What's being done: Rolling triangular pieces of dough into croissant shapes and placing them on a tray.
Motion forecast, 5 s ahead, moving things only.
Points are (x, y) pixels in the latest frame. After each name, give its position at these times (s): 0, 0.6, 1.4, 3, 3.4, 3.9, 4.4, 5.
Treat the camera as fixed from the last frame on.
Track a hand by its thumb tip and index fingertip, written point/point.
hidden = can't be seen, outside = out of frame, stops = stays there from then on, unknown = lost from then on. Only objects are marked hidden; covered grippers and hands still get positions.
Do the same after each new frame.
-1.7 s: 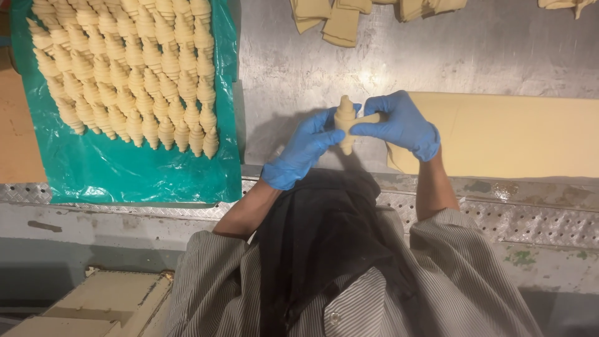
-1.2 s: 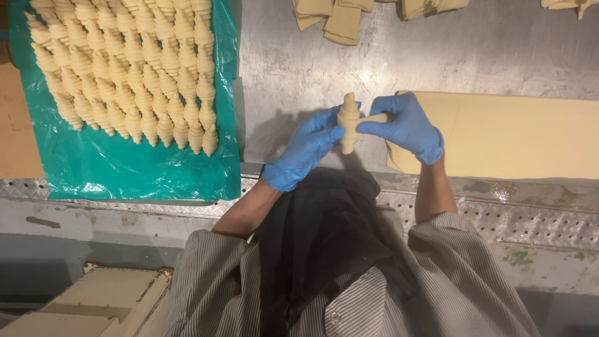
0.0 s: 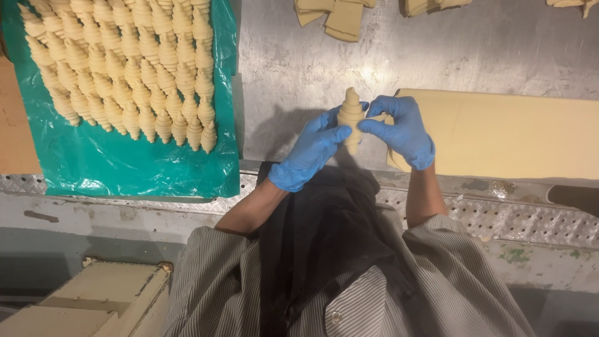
rolled dough croissant: (351, 118) (346, 117) (232, 145) (200, 145) (197, 161) stops
croissant dough piece: hidden hidden hidden hidden hidden hidden (326, 59) (339, 92)
bunch of flat dough pieces: hidden hidden hidden (416, 2) outside outside (330, 52) (346, 91)
left hand: (344, 129)/(353, 108) (347, 130)/(352, 105) (232, 151)/(221, 139) (211, 117)/(200, 104) (220, 114)/(213, 102) (228, 111)/(224, 100) (318, 84)/(323, 67) (339, 132)/(334, 81)
right hand: (361, 125)/(368, 121) (360, 120)/(361, 122) (292, 124)/(288, 114) outside outside outside (340, 33)/(339, 31) (331, 128)/(353, 97)

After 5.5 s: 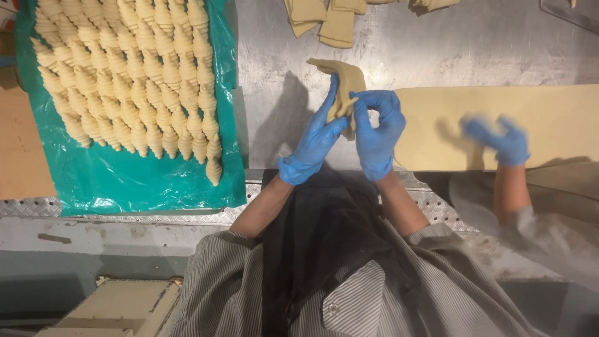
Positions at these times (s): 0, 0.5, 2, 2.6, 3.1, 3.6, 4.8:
croissant dough piece: (343, 94) (341, 100) outside (331, 105) (332, 111) (316, 107) (325, 76)
left hand: (344, 121)/(337, 81) (338, 115)/(337, 88) outside (326, 93)/(345, 93) (332, 117)/(343, 107) (326, 164)/(318, 147) (342, 156)/(328, 121)
right hand: (356, 105)/(358, 103) (368, 92)/(366, 90) unknown

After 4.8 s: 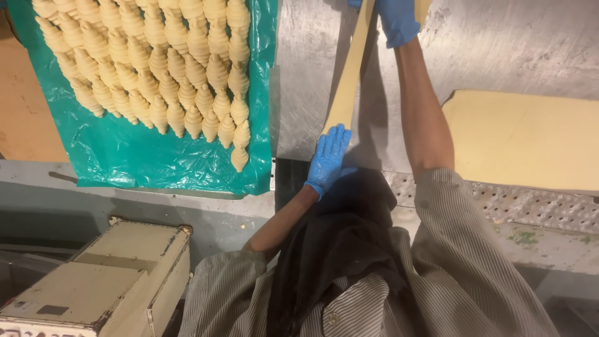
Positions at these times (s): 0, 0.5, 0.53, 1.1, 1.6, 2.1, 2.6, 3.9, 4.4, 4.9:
croissant dough piece: (350, 75) (351, 74) (351, 73) (342, 93) (342, 93) (339, 94) (340, 94) (335, 93) (335, 100) (335, 102)
left hand: (356, 168)/(347, 131) (358, 166)/(350, 129) (358, 165)/(350, 129) (334, 156)/(311, 115) (328, 170)/(313, 127) (325, 176)/(328, 137) (327, 177)/(332, 136) (333, 161)/(329, 120) (323, 129)/(327, 123) (325, 128)/(333, 112)

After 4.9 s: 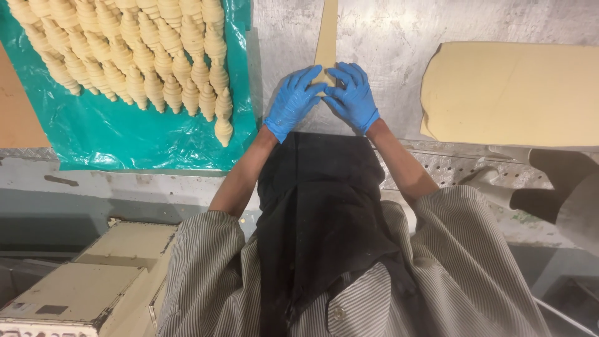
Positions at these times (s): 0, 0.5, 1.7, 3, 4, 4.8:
croissant dough piece: (325, 67) (324, 65) (328, 63) (361, 107) (370, 106) (367, 106)
left hand: (317, 97)/(324, 78) (318, 95)/(323, 81) (326, 76)/(326, 50) (356, 116)/(365, 94) (361, 121)/(370, 91) (366, 125)/(375, 98)
right hand: (323, 98)/(325, 90) (323, 97)/(324, 83) (335, 80)/(348, 41) (372, 114)/(379, 103) (381, 119)/(388, 105) (384, 114)/(393, 105)

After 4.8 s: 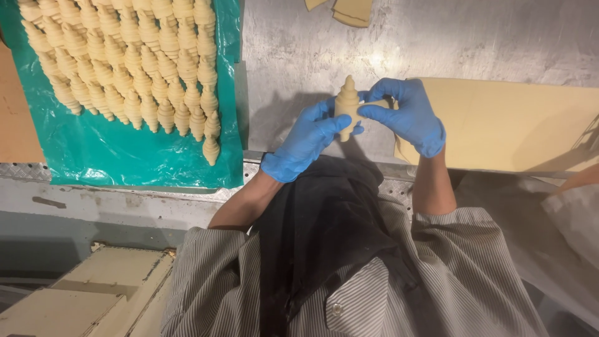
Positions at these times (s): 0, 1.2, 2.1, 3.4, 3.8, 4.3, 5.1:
croissant dough piece: (347, 107) (354, 108) (356, 106) (261, 111) (177, 141) (174, 135) (178, 147)
left hand: (346, 120)/(353, 100) (348, 117)/(356, 93) (349, 112)/(358, 94) (256, 123)/(255, 102) (180, 147)/(162, 131) (182, 140)/(152, 120) (337, 55)/(339, 26)
right hand: (362, 113)/(370, 106) (367, 112)/(377, 106) (367, 105)/(376, 102) (259, 90)/(263, 71) (299, 70)/(304, 34) outside/(404, 0) outside

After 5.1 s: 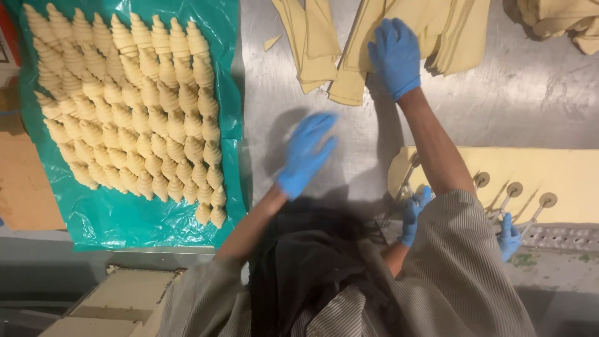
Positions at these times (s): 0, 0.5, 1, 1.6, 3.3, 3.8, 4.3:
flat dough triangle: hidden (426, 24) (365, 88) (301, 155) (298, 128) (298, 131) (289, 143)
left hand: (329, 138)/(328, 116) (384, 99)/(391, 57) (352, 95)/(362, 70) (294, 174)/(300, 162) (315, 205)/(305, 177) (315, 211)/(306, 181) (298, 193)/(275, 161)
right hand: (374, 40)/(380, 24) (458, 0)/(447, 18) unknown

